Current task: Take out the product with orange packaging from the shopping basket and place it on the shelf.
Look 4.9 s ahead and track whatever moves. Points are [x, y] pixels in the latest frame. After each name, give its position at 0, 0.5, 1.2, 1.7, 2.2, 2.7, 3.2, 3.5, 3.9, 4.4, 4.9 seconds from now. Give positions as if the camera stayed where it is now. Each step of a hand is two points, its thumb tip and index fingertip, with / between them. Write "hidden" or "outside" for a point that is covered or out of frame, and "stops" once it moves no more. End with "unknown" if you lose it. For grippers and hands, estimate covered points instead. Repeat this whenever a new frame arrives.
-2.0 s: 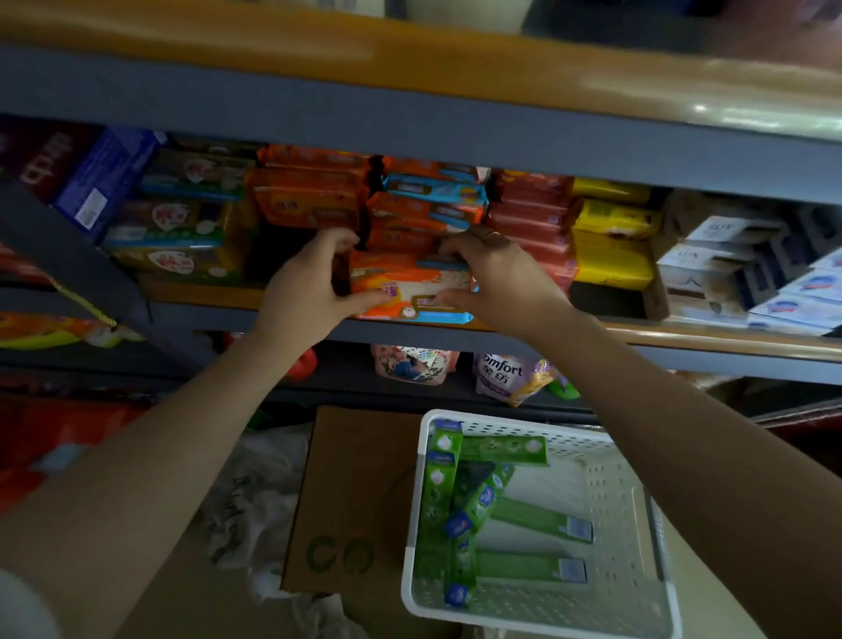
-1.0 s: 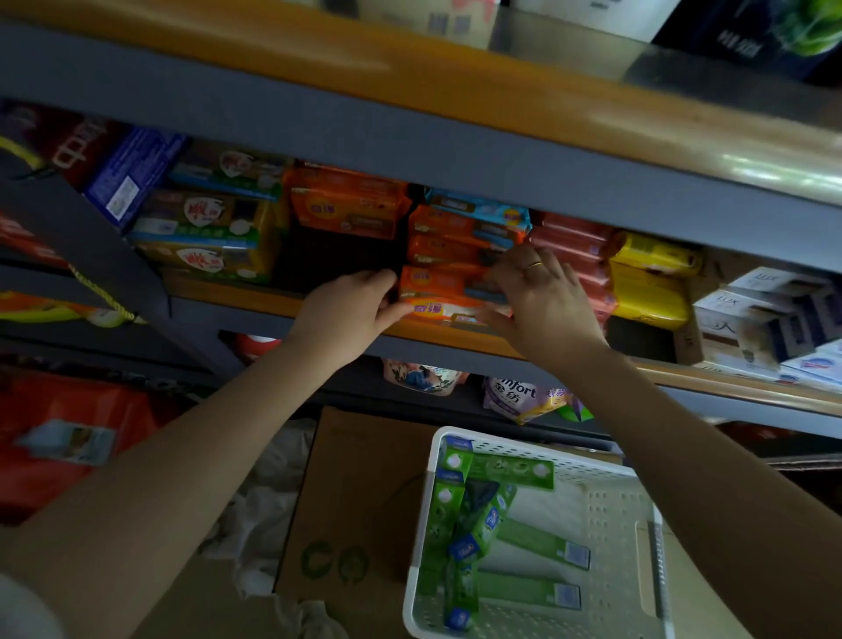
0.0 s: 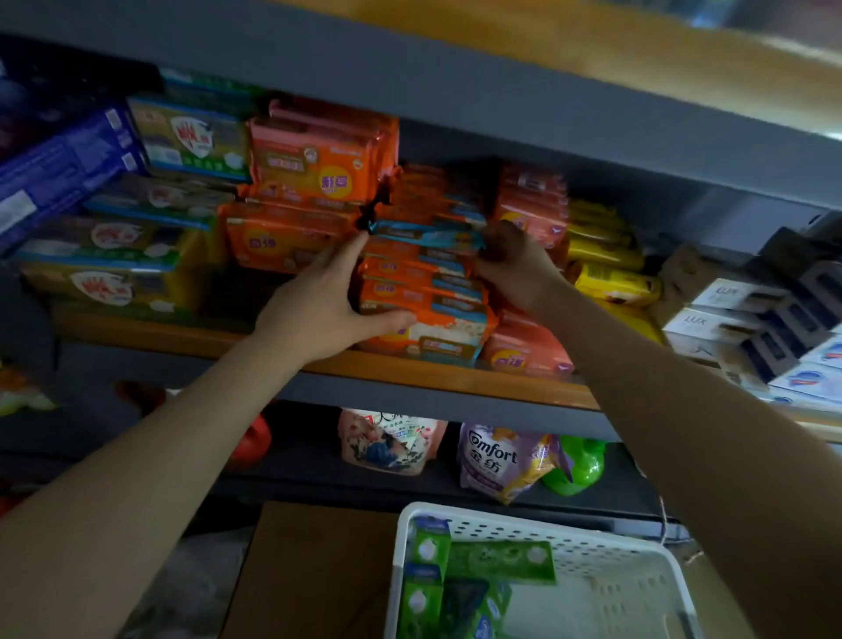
orange and blue soap pack: [426, 237] [395, 225] [434, 241] stops
left hand: [417, 317]/[369, 220] [408, 325]/[368, 239] [422, 335]/[357, 218] [418, 340]/[396, 245] [423, 338]/[384, 234] unknown
right hand: [467, 264]/[472, 239] [390, 230]/[376, 203] [450, 297]/[466, 237] [437, 346]/[493, 244] [442, 339]/[496, 236] unknown

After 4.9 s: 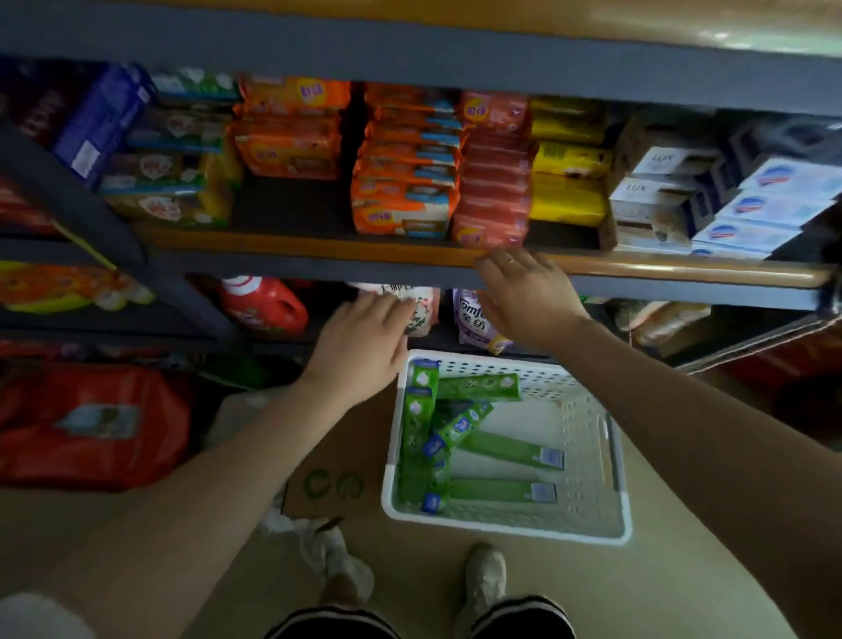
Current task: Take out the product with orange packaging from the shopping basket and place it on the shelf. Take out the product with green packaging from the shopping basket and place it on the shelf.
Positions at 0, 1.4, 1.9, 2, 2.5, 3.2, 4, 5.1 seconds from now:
green toothpaste box: [416, 435] [429, 415] [98, 517] outside outside outside outside outside
green toothpaste box: [510, 449] [540, 422] [308, 469] [188, 495] outside outside outside outside
left hand: [400, 339]/[405, 308] [432, 420]/[396, 410] [31, 574]/outside outside outside outside outside outside/[34, 349]
right hand: [484, 295]/[487, 279] [553, 425]/[593, 434] [321, 491]/[338, 486] [207, 526]/[215, 543] outside outside outside [109, 434]/[137, 434]

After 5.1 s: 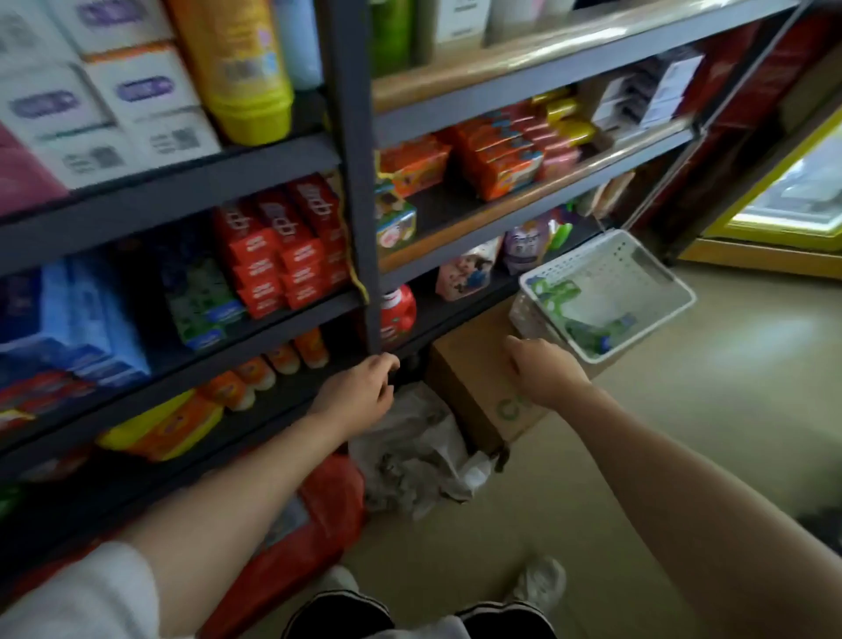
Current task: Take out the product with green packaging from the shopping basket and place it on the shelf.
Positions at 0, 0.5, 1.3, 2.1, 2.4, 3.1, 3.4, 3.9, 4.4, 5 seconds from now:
green toothpaste box: [565, 329] [565, 329] [565, 329] [605, 305] [590, 264] [373, 435] [303, 350] [197, 304] [173, 301] [186, 313]
green toothpaste box: [627, 308] [627, 308] [627, 308] [621, 309] [645, 295] outside [248, 572] [113, 383] [113, 326] [133, 313]
left hand: [394, 380]/[398, 358] [611, 352]/[605, 350] [558, 298]/[551, 284] [600, 314]/[583, 314] [600, 320]/[584, 316] outside [222, 551]/[174, 564] [137, 397]/[102, 398] [207, 406]/[170, 379] [193, 371]/[171, 325]
right hand: [507, 357]/[510, 354] [745, 334]/[732, 337] [621, 317]/[618, 327] [631, 305]/[634, 304] [635, 272]/[623, 262] [449, 466]/[428, 411] [358, 381]/[370, 346] [220, 331]/[256, 313] [183, 355]/[193, 301] [221, 374]/[194, 299]

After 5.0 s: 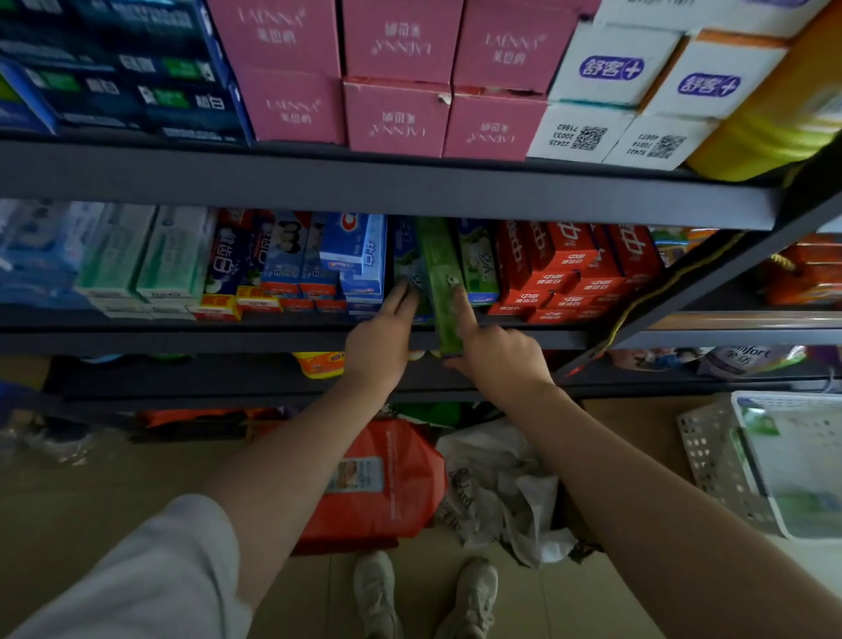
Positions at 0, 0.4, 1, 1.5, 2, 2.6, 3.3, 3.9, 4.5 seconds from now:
green toothpaste box: [442, 283] [443, 270] [445, 261] [441, 273] stops
green toothpaste box: [748, 446] [748, 446] [748, 446] [748, 446] [748, 446] [748, 446] [751, 467] [794, 507] outside
green toothpaste box: [830, 462] [830, 462] [830, 462] [830, 462] [830, 462] [830, 462] [736, 433] [773, 464] outside
left hand: [409, 335]/[412, 283] [387, 332]/[403, 313] [423, 333]/[404, 299] [473, 417]/[471, 405] [820, 560]/[803, 553] outside/[831, 480] [741, 446]/[735, 411] [788, 511]/[777, 496] outside
right hand: [444, 357]/[460, 275] [435, 328]/[458, 257] [472, 313]/[472, 270] [546, 387]/[550, 364] outside outside [755, 446]/[749, 427] [799, 485]/[792, 471] outside

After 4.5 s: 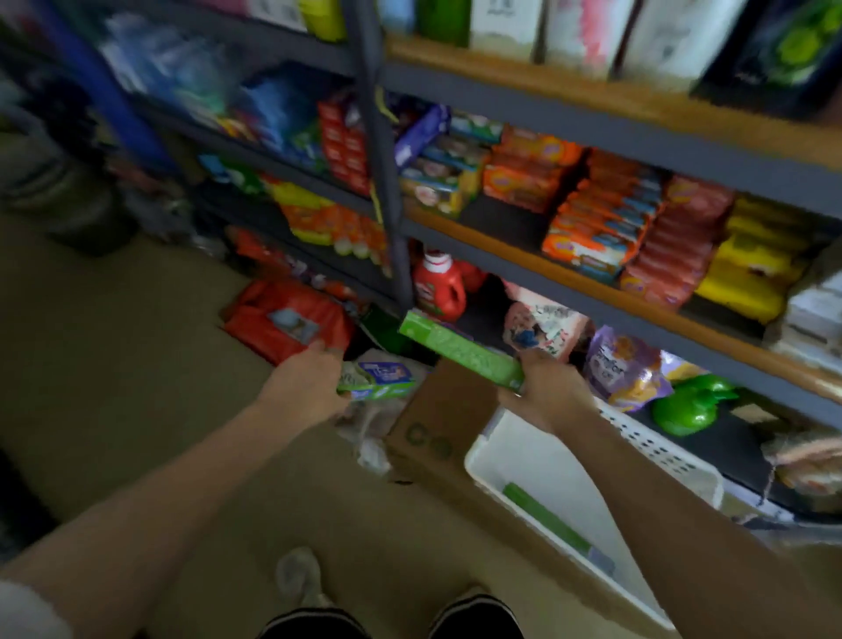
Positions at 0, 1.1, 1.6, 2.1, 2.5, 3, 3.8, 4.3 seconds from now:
green toothpaste box: [378, 378] [212, 116] [285, 129] [290, 122] stops
green toothpaste box: [462, 350] [286, 97] [301, 119] [318, 124] stops
left hand: [354, 393]/[340, 355] [201, 124]/[190, 113] [277, 163]/[285, 130] [285, 142]/[268, 151] [258, 178]/[261, 187] [335, 337]/[350, 339] [553, 435]/[557, 431] [542, 440]/[546, 437]
right hand: [496, 386]/[516, 365] [281, 129]/[311, 120] [277, 162]/[312, 123] [322, 149]/[340, 112] [301, 195]/[324, 185] [383, 415]/[393, 426] [577, 501]/[578, 501] [573, 523]/[569, 502]

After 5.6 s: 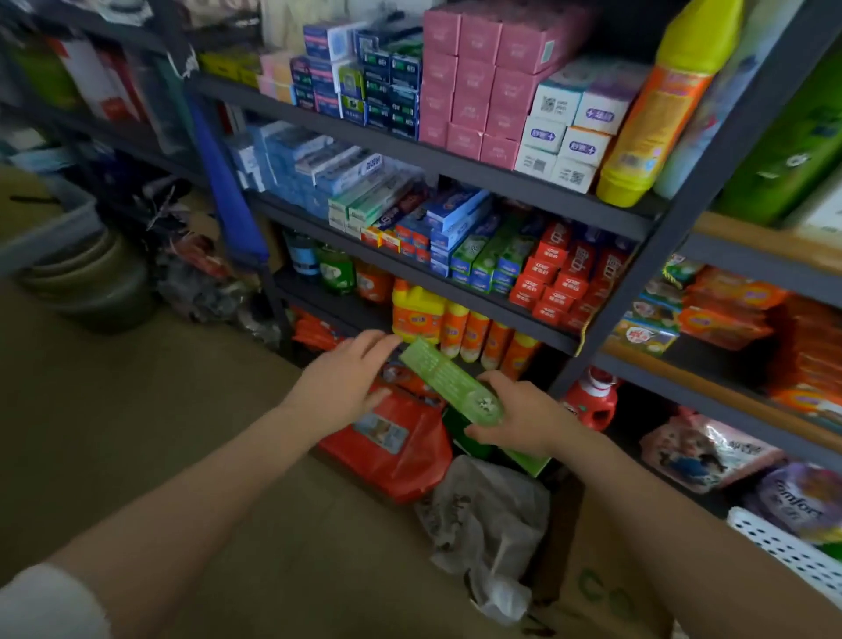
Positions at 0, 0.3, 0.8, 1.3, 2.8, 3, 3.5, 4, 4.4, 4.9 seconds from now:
green toothpaste box: [471, 402] [460, 329] [481, 250] [450, 224] [464, 234] [455, 225] [462, 230] stops
left hand: [392, 387]/[400, 332] [415, 307]/[432, 270] [451, 229]/[458, 219] [438, 238]/[429, 261] [455, 260]/[443, 259] [443, 244]/[424, 242] [463, 255]/[444, 233] [455, 259]/[444, 235] [458, 258]/[451, 228] [458, 262]/[463, 226]
right hand: [460, 428]/[473, 375] [446, 349]/[458, 308] [486, 269]/[496, 269] [486, 274]/[476, 284] [484, 265]/[475, 280] [484, 264]/[475, 280] [483, 269]/[470, 288] [472, 265]/[496, 273] [489, 276]/[492, 286] [482, 270]/[493, 272]

